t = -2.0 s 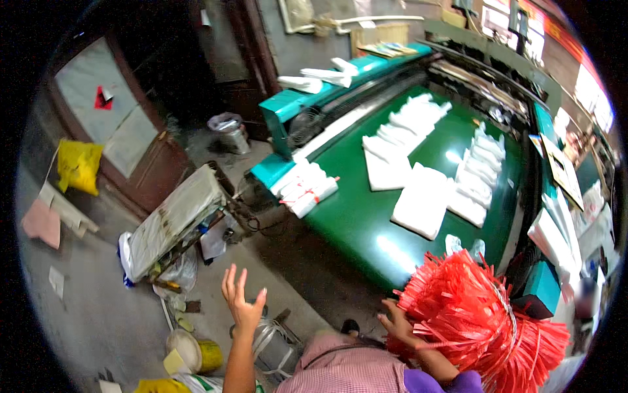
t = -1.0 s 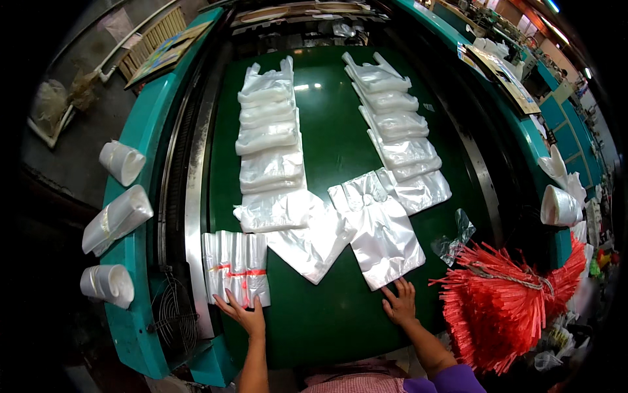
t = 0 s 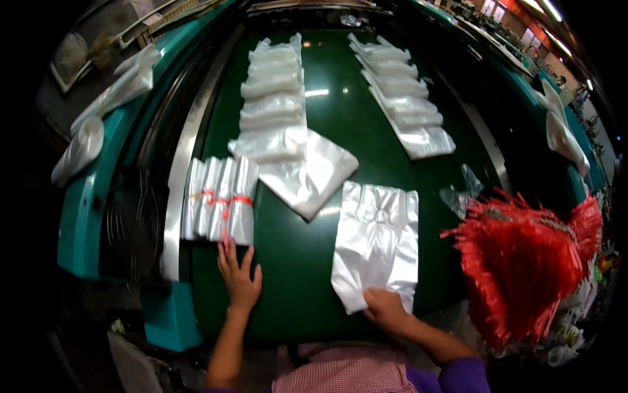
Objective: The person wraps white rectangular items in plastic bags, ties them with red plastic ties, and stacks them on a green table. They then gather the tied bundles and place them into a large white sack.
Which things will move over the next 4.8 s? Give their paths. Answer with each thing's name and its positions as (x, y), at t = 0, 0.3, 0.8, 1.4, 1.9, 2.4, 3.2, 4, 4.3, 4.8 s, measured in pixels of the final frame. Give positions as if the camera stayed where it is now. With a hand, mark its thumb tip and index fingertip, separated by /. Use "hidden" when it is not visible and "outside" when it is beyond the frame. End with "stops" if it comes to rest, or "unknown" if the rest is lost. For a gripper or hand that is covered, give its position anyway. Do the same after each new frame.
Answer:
stack of white plastic bags: (376, 248) (341, 292) (299, 293) (329, 259) (307, 281) (307, 275) (307, 255) (319, 293) (328, 306) (343, 299)
white plastic handle cutout: (380, 204) (368, 241) (424, 199) (469, 188) stops
left hand: (259, 268)/(253, 247) (306, 336)/(300, 305) (257, 299)/(254, 285) (317, 341)/(335, 314) (290, 335)/(295, 327) (310, 329)/(317, 317) (305, 288)/(309, 272) (311, 294)/(316, 288) (314, 322)/(319, 309) (324, 304)/(324, 283)
right hand: (363, 306)/(359, 293) (346, 281)/(347, 268) (431, 191)/(439, 188) (389, 261)/(392, 233) (375, 326)/(362, 319) (327, 314)/(323, 304) (327, 314)/(322, 287) (354, 295)/(332, 289) (348, 330)/(342, 300) (387, 250)/(387, 242)

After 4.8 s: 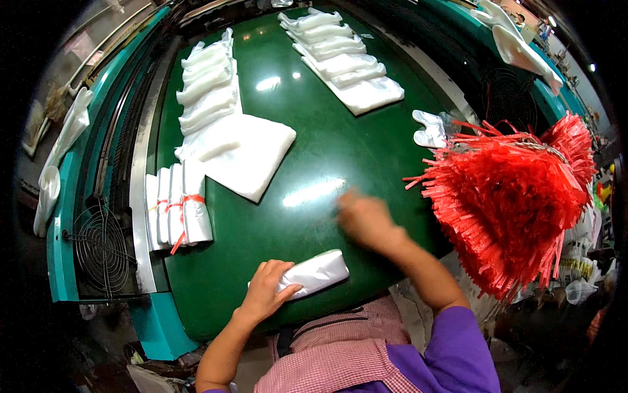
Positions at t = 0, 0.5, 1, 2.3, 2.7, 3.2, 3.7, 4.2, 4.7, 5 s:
stack of white plastic bags: (306, 276) (257, 308) (294, 284) (278, 262) (204, 186) (202, 184) (207, 186) stops
stack of white plastic bags: (250, 157) (250, 157) (250, 157) (250, 157) (251, 149) (329, 209) (267, 221) (280, 233) (278, 233) (274, 232)
red plastic tie: hidden (297, 218) (253, 239) (259, 253) (211, 186) (209, 177) stops
left hand: (297, 286)/(291, 263) (254, 309)/(264, 286) (299, 284)/(300, 264) (223, 251)/(220, 246) (225, 216)/(221, 205) (240, 222)/(236, 205) (252, 277)/(261, 271) (302, 320)/(300, 301) (324, 287)/(323, 284) (271, 295)/(276, 297)
right hand: (353, 215)/(351, 206) (294, 312)/(286, 302) (296, 275)/(294, 290) (289, 261)/(276, 240) (271, 180)/(260, 164) (355, 253)/(349, 244) (316, 263)/(309, 227) (353, 300)/(334, 277) (342, 286)/(334, 276) (343, 278)/(334, 274)

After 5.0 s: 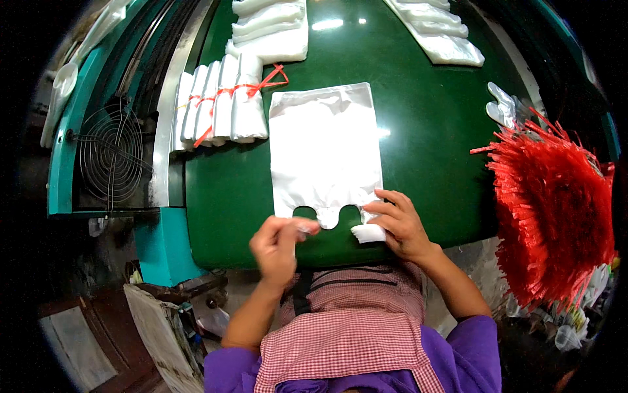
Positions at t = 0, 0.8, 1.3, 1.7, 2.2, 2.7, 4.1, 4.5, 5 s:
stack of white plastic bags: (326, 155) (333, 165) (333, 174) (332, 158) (331, 147) (334, 146) (357, 213) (331, 248) (305, 207)
red plastic tie: hidden hidden hidden hidden hidden hidden hidden (483, 119) (270, 167)
left hand: (301, 230)/(306, 234) (299, 261)/(301, 254) (301, 240)/(310, 227) (330, 224)/(342, 210) (333, 181)/(336, 167) (321, 190)/(328, 180) (342, 219)/(344, 196) (319, 245)/(317, 228) (305, 208)/(311, 188)
right hand: (380, 229)/(373, 222) (395, 241)/(380, 237) (392, 249)/(380, 244) (348, 211)/(351, 204) (341, 209)/(340, 168) (379, 209)/(364, 191) (419, 152)/(425, 143) (445, 107)/(443, 110) (342, 255)/(339, 250)

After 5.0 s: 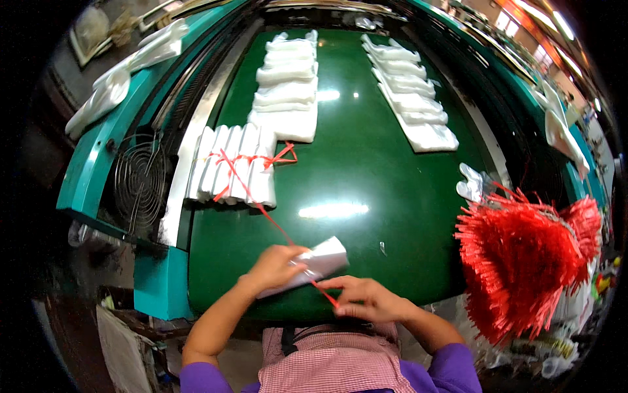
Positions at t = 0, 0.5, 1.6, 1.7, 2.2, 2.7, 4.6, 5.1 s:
stack of white plastic bags: (306, 267) (318, 272) (307, 274) (306, 274) (307, 265) (297, 264) (281, 167) (281, 167)
stack of white plastic bags: (286, 125) (286, 125) (286, 125) (286, 125) (286, 125) (286, 125) (342, 244) (341, 243)
red plastic tie: (280, 231) (283, 231) (273, 239) (271, 238) (310, 284) (300, 241) (303, 160) (303, 160)
left hand: (303, 270)/(309, 254) (312, 258)/(312, 258) (298, 250)/(296, 256) (298, 251)/(296, 256) (322, 288)/(316, 287) (281, 222)/(281, 220) (275, 287)/(270, 266) (360, 324)/(374, 317)
right hand: (336, 306)/(333, 303) (322, 286)/(313, 280) (331, 267)/(328, 259) (326, 269)/(328, 263) (318, 268)/(314, 264) (330, 273)/(315, 242) (369, 300)/(366, 274) (373, 311)/(365, 294)

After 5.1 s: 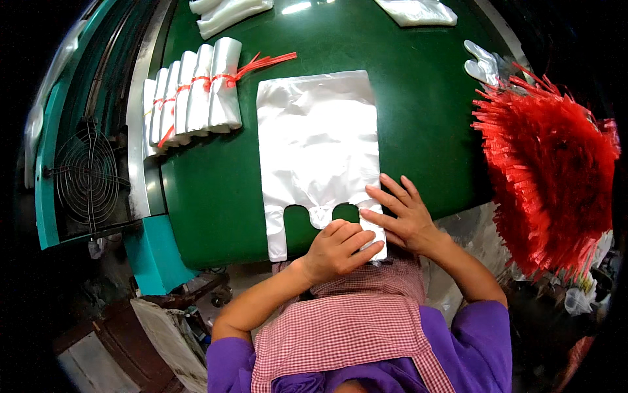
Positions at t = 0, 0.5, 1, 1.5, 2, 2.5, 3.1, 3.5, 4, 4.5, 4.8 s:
stack of white plastic bags: (319, 152) (312, 146) (309, 148) (312, 140) (308, 122) (307, 136) (299, 185) (314, 214) (344, 203) (345, 249) (287, 267)
red plastic tie: hidden hidden hidden hidden hidden hidden hidden hidden hidden (465, 69) (230, 142)
left hand: (365, 251)/(380, 242) (300, 281)/(296, 273) (286, 238)/(290, 234) (312, 227)/(326, 213) (310, 161)/(312, 143) (303, 180)/(309, 169) (306, 194)/(316, 183) (315, 241)/(321, 215) (323, 206)/(321, 184) (327, 250)/(327, 230) (275, 260)/(284, 247)
right hand: (380, 231)/(365, 211) (374, 226)/(365, 218) (384, 220)/(372, 216) (336, 198)/(327, 183) (329, 189)/(325, 145) (375, 162)/(357, 150) (364, 197)/(340, 186) (355, 239)/(351, 209) (466, 70)/(450, 66) (411, 73)/(402, 80) (317, 262)/(314, 259)

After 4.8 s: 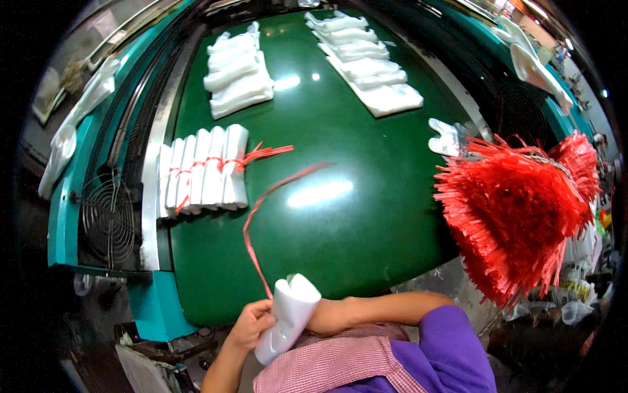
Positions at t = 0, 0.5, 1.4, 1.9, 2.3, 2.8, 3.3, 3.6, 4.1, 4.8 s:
stack of white plastic bags: (287, 317) (285, 280) (284, 266) (274, 229) (237, 162) (239, 157) (241, 149) stops
stack of white plastic bags: (391, 100) (391, 100) (391, 100) (391, 100) (391, 100) (362, 101) (316, 203) (261, 205) (282, 224) (287, 231)
red plastic tie: (249, 221) (283, 228) (293, 274) (258, 219) (244, 151) (246, 143) (252, 144) stops
white plastic handle cutout: hidden hidden hidden hidden hidden hidden (298, 156) (323, 278) (319, 310) (408, 90)
left hand: (274, 318)/(281, 308) (304, 263)/(307, 245) (310, 291)/(305, 289) (250, 226)/(253, 222) (258, 192)/(259, 178) (255, 186)/(256, 172) (321, 258)/(296, 211) (269, 243)/(275, 239) (261, 250)/(255, 238) (265, 307)/(251, 281)
right hand: (309, 322)/(306, 320) (305, 252)/(299, 259) (301, 272)/(296, 265) (303, 244)/(282, 225) (298, 168)/(293, 157) (364, 124)/(362, 123) (362, 178)/(339, 168) (285, 219)/(277, 192) (335, 302)/(325, 296) (367, 299)/(343, 275)

